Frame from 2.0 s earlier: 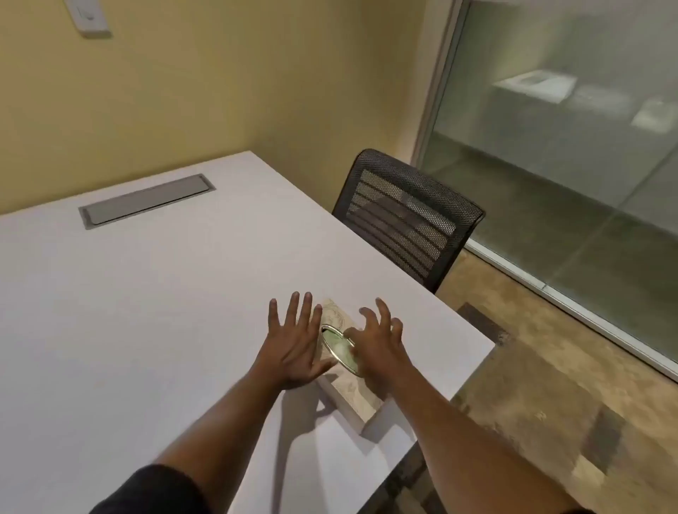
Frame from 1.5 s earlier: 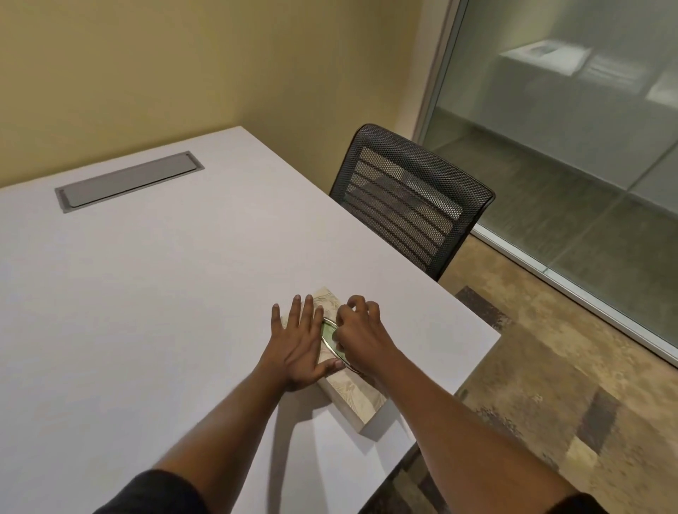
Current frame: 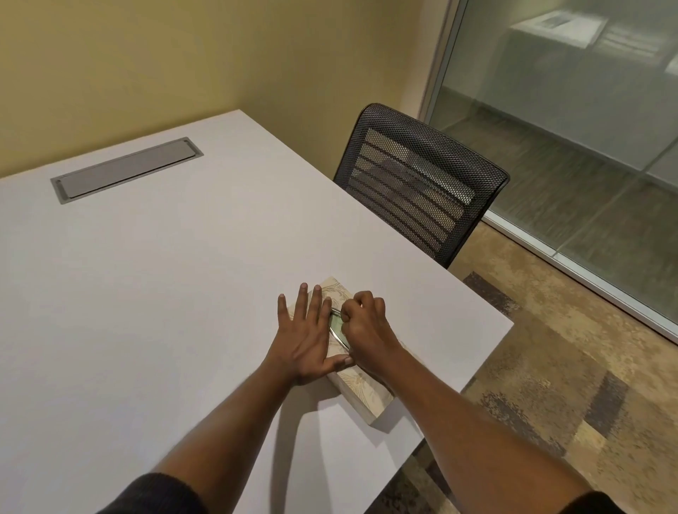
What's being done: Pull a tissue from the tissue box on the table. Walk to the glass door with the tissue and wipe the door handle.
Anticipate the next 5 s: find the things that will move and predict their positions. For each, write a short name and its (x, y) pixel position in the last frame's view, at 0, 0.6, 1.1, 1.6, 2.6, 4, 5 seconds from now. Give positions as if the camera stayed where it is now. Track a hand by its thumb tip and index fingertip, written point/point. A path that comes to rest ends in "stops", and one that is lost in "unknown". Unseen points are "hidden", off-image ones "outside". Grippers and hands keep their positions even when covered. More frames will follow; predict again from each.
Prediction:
white tissue: hidden (351, 331) (395, 306) outside hidden hidden hidden
left hand: (354, 353)/(324, 302) (356, 355)/(325, 300) (399, 325)/(374, 278) outside unknown
right hand: (358, 356)/(359, 337) (368, 320)/(362, 316) (411, 276)/(408, 275) outside unknown

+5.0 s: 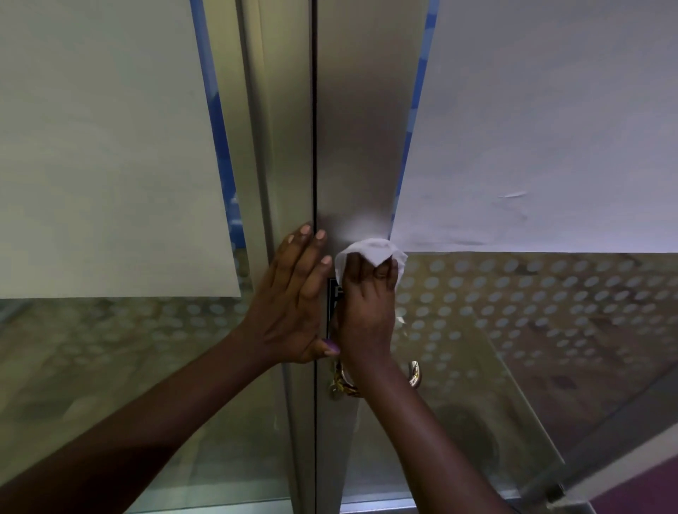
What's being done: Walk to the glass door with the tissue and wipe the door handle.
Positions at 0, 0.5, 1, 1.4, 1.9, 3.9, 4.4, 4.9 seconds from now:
white tissue: (371, 255) (372, 297) (415, 266) (369, 280) (377, 327) (332, 365) (339, 392) (352, 366)
left hand: (351, 329)/(340, 244) (352, 326)/(337, 241) (352, 326)/(338, 243) (352, 328)/(335, 248) (362, 356)/(335, 270) (331, 377)/(316, 295) stops
right hand: (347, 283)/(357, 247) (365, 314)/(359, 294) (402, 301)/(393, 263) (367, 295)/(355, 277) (377, 343)/(378, 335) (322, 408)/(327, 401) (324, 403)/(330, 411) (348, 390)/(341, 376)

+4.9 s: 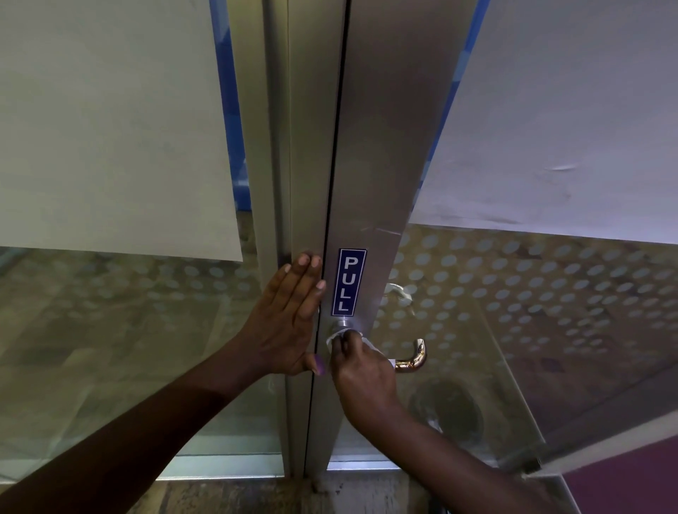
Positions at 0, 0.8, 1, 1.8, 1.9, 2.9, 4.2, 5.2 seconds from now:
white tissue: (355, 341) (368, 359) (374, 360) (402, 351) (404, 352) (382, 380) (467, 340) (435, 338)
left hand: (334, 352)/(326, 267) (338, 350)/(325, 266) (341, 350)/(326, 265) (349, 348)/(328, 265) (349, 348)/(327, 265) (353, 341)/(330, 264) (354, 336)/(330, 262) (353, 335)/(329, 264)
right hand: (350, 365)/(343, 351) (373, 363)/(379, 360) (383, 361)/(388, 361) (418, 354)/(409, 350) (424, 352)/(413, 349) (370, 379)/(364, 358) (442, 352)/(455, 331) (436, 345)/(432, 335)

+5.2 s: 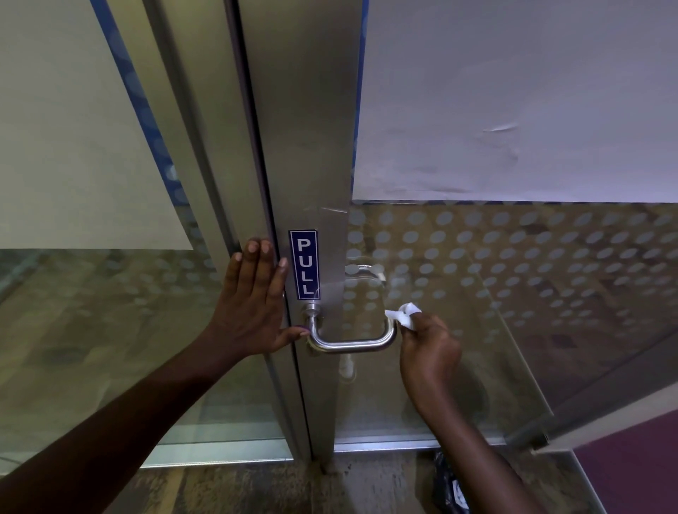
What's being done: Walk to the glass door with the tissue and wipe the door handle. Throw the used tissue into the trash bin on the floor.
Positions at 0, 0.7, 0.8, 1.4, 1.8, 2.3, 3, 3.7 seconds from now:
white tissue: (405, 316) (378, 353) (360, 361) (294, 355) (339, 356) (437, 359) (545, 445) (521, 483)
left hand: (313, 316)/(280, 246) (314, 316)/(281, 246) (312, 316)/(281, 245) (307, 324)/(283, 247) (313, 325)/(289, 248) (390, 395)/(384, 326) (475, 461)/(490, 399) (494, 490)/(494, 450)
right hand: (406, 323)/(402, 313) (386, 386)/(384, 334) (369, 381)/(365, 343) (308, 360)/(297, 342) (355, 362)/(341, 343) (461, 388)/(433, 370) (555, 486)/(549, 454) (518, 511)/(524, 491)

